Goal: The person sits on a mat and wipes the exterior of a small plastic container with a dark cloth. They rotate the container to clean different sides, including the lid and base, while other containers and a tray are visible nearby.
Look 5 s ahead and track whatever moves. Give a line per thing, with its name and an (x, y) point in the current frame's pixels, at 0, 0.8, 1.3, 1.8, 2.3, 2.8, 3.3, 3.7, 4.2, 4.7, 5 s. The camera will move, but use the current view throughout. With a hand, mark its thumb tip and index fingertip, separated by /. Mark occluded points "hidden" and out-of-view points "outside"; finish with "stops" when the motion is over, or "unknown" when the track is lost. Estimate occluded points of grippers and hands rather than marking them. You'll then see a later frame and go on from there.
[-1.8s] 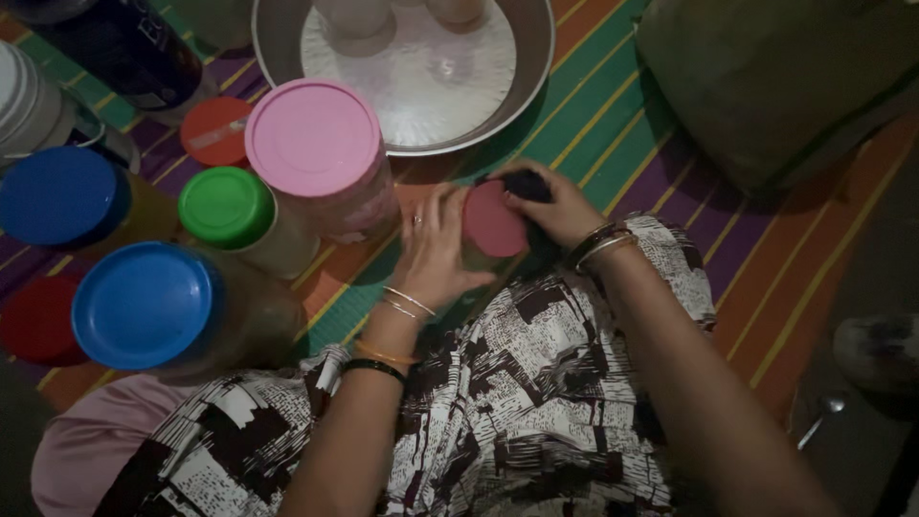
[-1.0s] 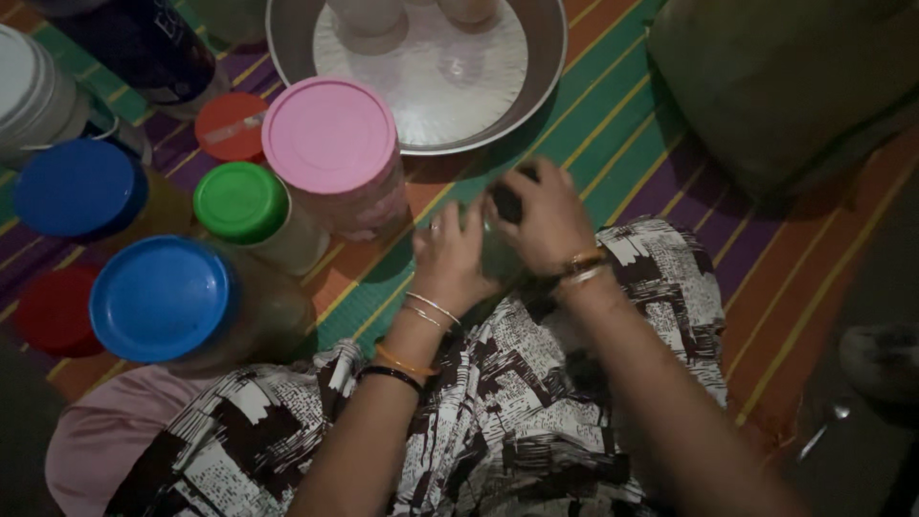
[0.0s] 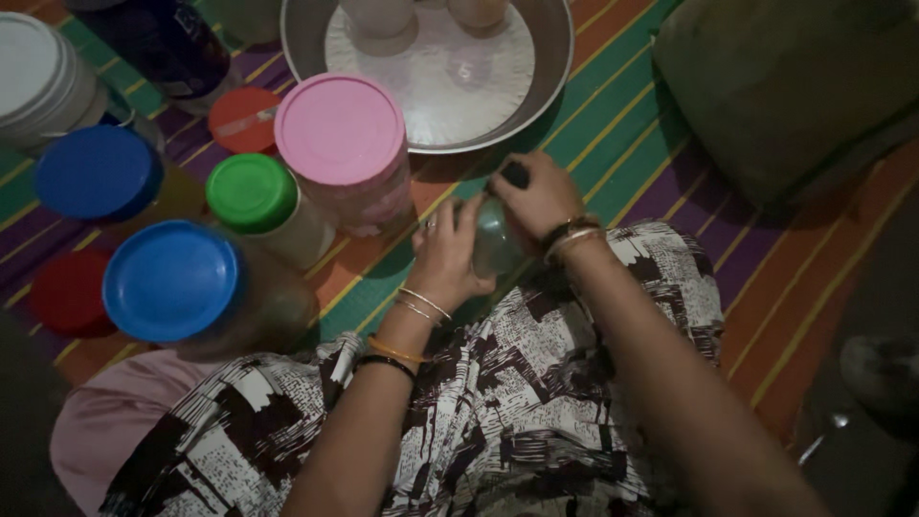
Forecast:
small clear jar with dull red lid: (497, 230) (490, 230) (485, 214) (459, 210) (448, 218) (447, 216) (477, 218) (484, 216) (484, 232) (490, 221) (486, 222)
dark cloth: (513, 177) (508, 178) (536, 198) (506, 189) (519, 209) (470, 216) (537, 192) (477, 213) (522, 181) (480, 217) (528, 176)
left hand: (489, 283)/(477, 194) (485, 280)/(465, 194) (488, 273)/(447, 190) (465, 242)/(415, 175) (478, 238)/(415, 183) (451, 220)/(415, 211) (475, 243)/(419, 206) (477, 267)/(447, 199) (477, 237)/(434, 223) (478, 275)/(450, 207) (499, 254)/(434, 204)
right hand: (495, 179)/(502, 172) (489, 181)/(497, 178) (534, 167)/(527, 180) (495, 187)/(502, 152) (538, 175)/(525, 162) (471, 226)/(458, 188) (530, 184)/(537, 164) (493, 231)/(479, 193) (529, 182)/(522, 161) (495, 231)/(477, 194) (534, 188)/(521, 159)

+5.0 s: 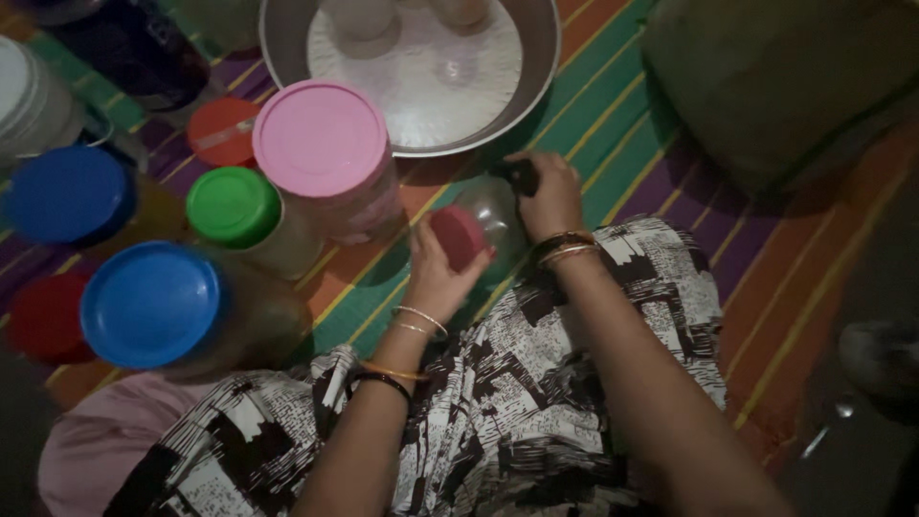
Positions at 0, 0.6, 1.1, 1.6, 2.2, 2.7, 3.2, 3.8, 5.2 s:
small clear jar with dull red lid: (477, 225) (488, 212) (486, 227) (491, 215) (484, 229) (487, 220) (491, 223) (493, 215) (493, 223)
dark cloth: (518, 177) (469, 235) (535, 182) (468, 239) (526, 190) (470, 231) (541, 184) (474, 225) (549, 188)
left hand: (491, 258)/(424, 210) (471, 267)/(437, 208) (498, 266)/(434, 210) (472, 276)/(444, 214) (494, 257)/(436, 214) (478, 275)/(445, 215) (497, 257)/(435, 206) (479, 273)/(446, 208) (489, 272)/(436, 198)
right hand: (525, 189)/(510, 160) (478, 252)/(459, 209) (534, 191)/(525, 163) (480, 248)/(459, 214) (535, 202)/(519, 173) (485, 243)/(461, 207) (543, 182)/(535, 164) (489, 246)/(468, 203) (548, 182)/(548, 164)

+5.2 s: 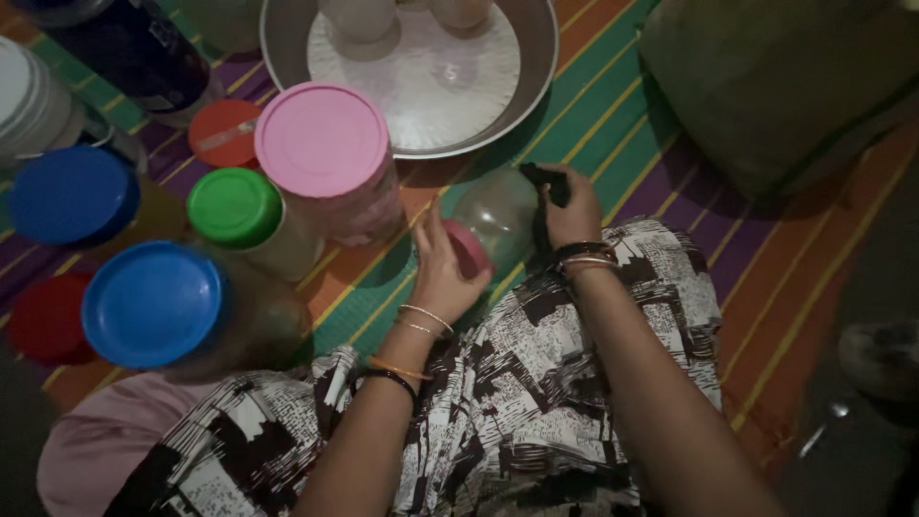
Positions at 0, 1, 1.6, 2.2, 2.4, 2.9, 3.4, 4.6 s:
dark cloth: (547, 190) (529, 176) (471, 230) (521, 187) (487, 232) (531, 191) (505, 216) (471, 244)
left hand: (489, 273)/(436, 199) (498, 257)/(443, 207) (478, 273)/(450, 209) (496, 262)/(437, 210) (489, 273)/(446, 212) (488, 280)/(457, 213) (486, 270)/(440, 216) (481, 276)/(450, 215)
right hand: (547, 184)/(546, 166) (538, 186)/(522, 160) (486, 255)/(467, 212) (528, 197)/(514, 169) (491, 249)/(475, 207) (531, 187)/(522, 171) (509, 237)/(491, 198) (485, 260)/(464, 221)

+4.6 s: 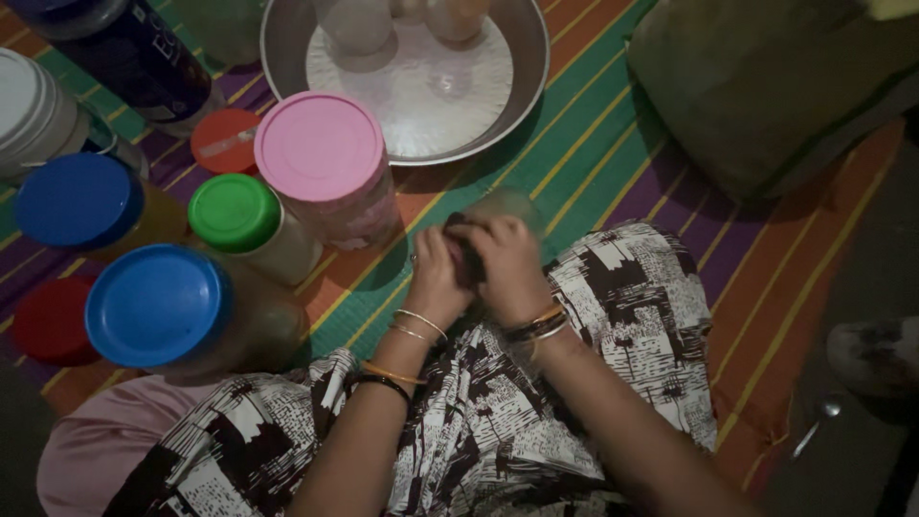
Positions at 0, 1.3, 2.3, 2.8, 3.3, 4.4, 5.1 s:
small clear jar with dull red lid: (490, 225) (490, 237) (483, 227) (482, 206) (484, 208) (480, 207) (477, 212)
dark cloth: (465, 248) (518, 197) (540, 210) (503, 194) (496, 217) (476, 217) (472, 177)
left hand: (476, 280)/(445, 221) (476, 286)/(460, 221) (438, 228)/(434, 232) (478, 257)/(451, 204) (497, 242)/(452, 175) (501, 249)/(451, 175) (483, 246)/(444, 183)
right hand: (479, 264)/(458, 225) (528, 214)/(508, 179) (531, 178)/(524, 168) (501, 215)/(494, 172) (515, 248)/(490, 200) (488, 239)/(458, 199) (481, 198)/(469, 154)

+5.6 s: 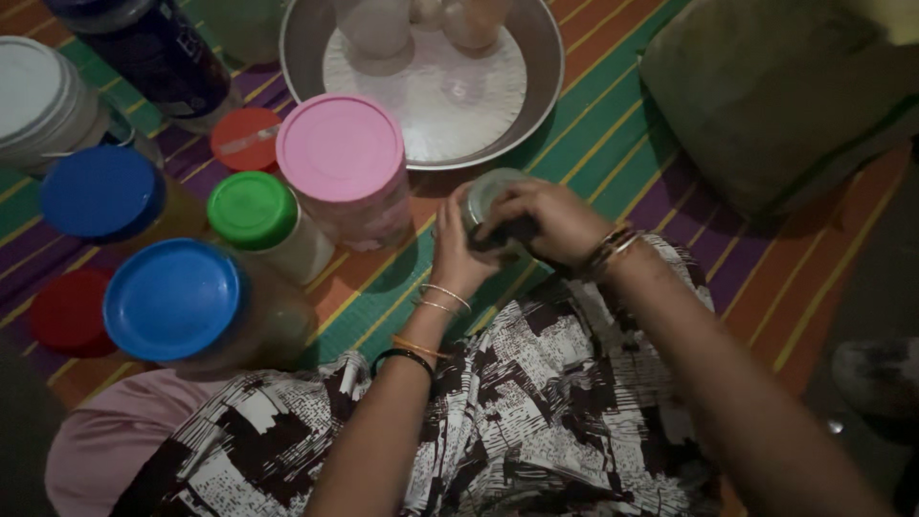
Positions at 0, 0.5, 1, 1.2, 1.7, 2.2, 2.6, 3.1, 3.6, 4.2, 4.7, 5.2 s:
small clear jar with dull red lid: (497, 214) (497, 231) (495, 236) (498, 229) (501, 239) (497, 231) (499, 239) (495, 232) (499, 242) (497, 245) (500, 253) (488, 236)
dark cloth: (510, 228) (500, 205) (493, 222) (498, 195) (503, 228) (498, 198) (500, 232) (494, 201) (498, 229) (495, 202) (498, 206) (518, 200)
left hand: (514, 252)/(468, 184) (513, 273)/(462, 195) (515, 272)/(465, 190) (518, 266)/(465, 199) (518, 281)/(473, 195) (518, 272)/(468, 203) (515, 279)/(472, 199) (512, 272)/(467, 206) (504, 290)/(481, 192) (511, 287)/(474, 207) (505, 298)/(490, 214) (506, 281)/(454, 203)
right hand: (527, 241)/(482, 230) (514, 220)/(474, 192) (505, 239)/(473, 205) (502, 214)/(486, 181) (522, 249)/(480, 228) (498, 217)/(483, 182) (515, 263)/(476, 232) (497, 225)/(484, 187) (521, 252)/(477, 230) (500, 221)/(482, 185) (501, 227)/(500, 183) (517, 235)/(525, 180)

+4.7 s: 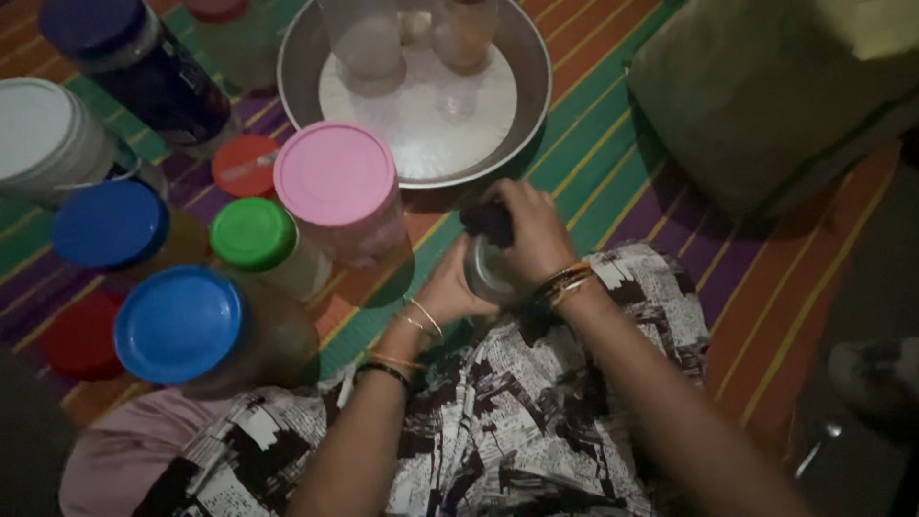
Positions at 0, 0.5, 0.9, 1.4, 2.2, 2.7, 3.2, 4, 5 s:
small clear jar with dull red lid: (494, 267) (482, 251) (485, 247) (486, 251) (493, 253) (495, 249) (489, 252) stops
dark cloth: (488, 223) (508, 216) (475, 269) (505, 212) (505, 214) (482, 264) (508, 222) (477, 264) (499, 226)
left hand: (499, 311)/(483, 229) (501, 294)/(448, 219) (493, 276)/(464, 225) (505, 295)/(457, 224) (505, 293)/(459, 219) (478, 260)/(457, 222) (505, 295)/(460, 220) (502, 292)/(462, 223) (502, 299)/(457, 223)
right hand: (492, 242)/(489, 201) (509, 250)/(515, 196) (496, 298)/(453, 253) (512, 231)/(508, 187) (522, 229)/(496, 202) (507, 293)/(486, 252) (509, 245)/(505, 194) (492, 289)/(458, 260) (512, 251)/(499, 210)

